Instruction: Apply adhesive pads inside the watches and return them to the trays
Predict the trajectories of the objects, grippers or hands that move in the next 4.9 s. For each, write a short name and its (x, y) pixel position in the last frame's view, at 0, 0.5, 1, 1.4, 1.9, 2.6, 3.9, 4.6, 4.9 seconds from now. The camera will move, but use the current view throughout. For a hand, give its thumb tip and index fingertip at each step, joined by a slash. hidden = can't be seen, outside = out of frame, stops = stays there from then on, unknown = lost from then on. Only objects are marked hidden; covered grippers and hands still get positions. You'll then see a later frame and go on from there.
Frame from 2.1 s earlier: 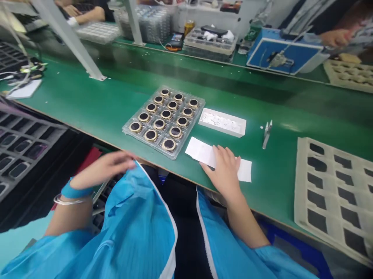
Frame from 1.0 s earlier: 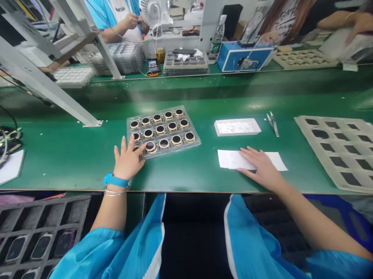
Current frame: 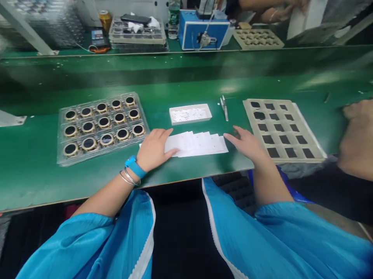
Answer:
stack of white adhesive pad sheets: (188, 144) (170, 144) (175, 143) (175, 149) (186, 156) (175, 154) (176, 155) (176, 155) (173, 156)
round gold watch case: (138, 129) (138, 129) (138, 129) (138, 129) (138, 129) (141, 130) (150, 127) (158, 129) (158, 129)
left hand: (174, 146)/(169, 129) (181, 155)/(181, 137) (176, 143)/(180, 140) (177, 150)/(181, 144) (183, 154)/(187, 149) (143, 132)/(139, 127) (149, 126)/(152, 118) (158, 134)/(160, 125) (157, 133)/(160, 123)
right hand: (218, 136)/(223, 127) (191, 140)/(191, 128) (199, 130)/(193, 125) (191, 142)/(192, 134) (194, 137)/(187, 127) (170, 131)/(162, 128) (170, 139)/(166, 141) (170, 140)/(168, 141) (168, 139)/(171, 140)

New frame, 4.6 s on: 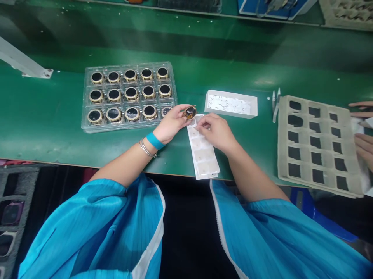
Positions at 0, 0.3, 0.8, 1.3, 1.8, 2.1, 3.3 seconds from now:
small gray adhesive pad: hidden (199, 129) (203, 116) (195, 118) stops
left hand: (188, 119)/(193, 108) (188, 117)/(194, 107) (195, 111)/(198, 110) (187, 116)/(199, 104) (196, 120)/(201, 104) stops
right hand: (198, 128)/(197, 129) (202, 128)/(204, 130) (204, 112)/(207, 109) (197, 112)/(201, 112) (197, 113)/(202, 112) (197, 113)/(201, 112) (197, 114)/(197, 117)

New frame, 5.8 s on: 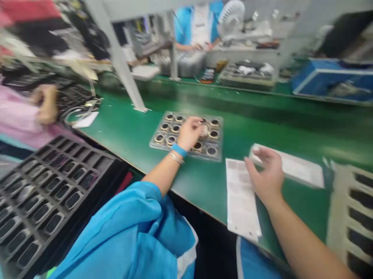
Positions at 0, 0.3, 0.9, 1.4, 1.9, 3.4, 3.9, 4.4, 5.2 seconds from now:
round gold watch case: (203, 130) (216, 151) stops
round gold watch case: (198, 146) (198, 147) (199, 148) (234, 177) (235, 181) hidden hidden (234, 164) (241, 169)
small gray adhesive pad: (203, 130) (216, 151) stops
left hand: (205, 131)/(207, 126) (217, 148)/(217, 147) (201, 152)/(201, 144) (234, 179)/(244, 177) (231, 186)/(240, 187) unknown
right hand: (248, 162)/(260, 152) (254, 162)/(264, 151) (248, 170)/(244, 168) (242, 167)/(237, 166) (241, 167)/(238, 167) unknown

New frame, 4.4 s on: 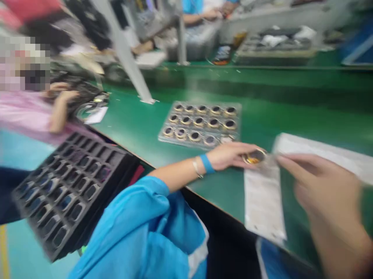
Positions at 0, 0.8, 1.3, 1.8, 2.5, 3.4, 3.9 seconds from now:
round gold watch case: (254, 157) (262, 162) (263, 161) (263, 161) (262, 160) (255, 161) (257, 163)
left hand: (256, 152)/(266, 156) (256, 163)/(273, 155) (271, 168)/(274, 155) (268, 167)/(272, 154) (268, 165)/(272, 153) (262, 158)/(266, 157) (259, 161)/(262, 163)

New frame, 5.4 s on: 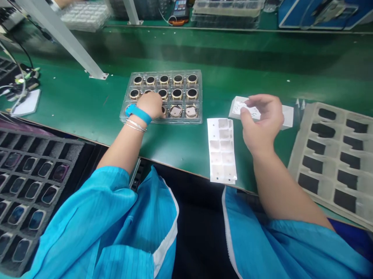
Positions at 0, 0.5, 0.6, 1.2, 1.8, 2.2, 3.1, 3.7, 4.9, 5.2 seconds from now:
round gold watch case: (161, 112) (160, 107) (160, 104) (218, 119) (218, 120) (217, 121) (217, 116) (219, 120) stops
small gray adhesive pad: hidden hidden hidden hidden (224, 134) (224, 133) (240, 110) (222, 122) stops
left hand: (163, 117)/(161, 109) (163, 114)/(164, 105) (164, 111)/(165, 98) (218, 122)/(223, 114) (220, 124)/(222, 116) (219, 124)/(222, 117) (219, 113)/(220, 111) (218, 114)/(227, 110) (226, 124)/(231, 112) (224, 124)/(230, 113)
right hand: (244, 108)/(245, 101) (229, 129)/(221, 131) (232, 129)/(225, 131) (230, 131)/(224, 131) (230, 131)/(225, 132) (227, 131)/(227, 132) (243, 110)/(247, 107) (225, 116)/(230, 115) (225, 117)/(229, 119) (225, 117)/(228, 120)

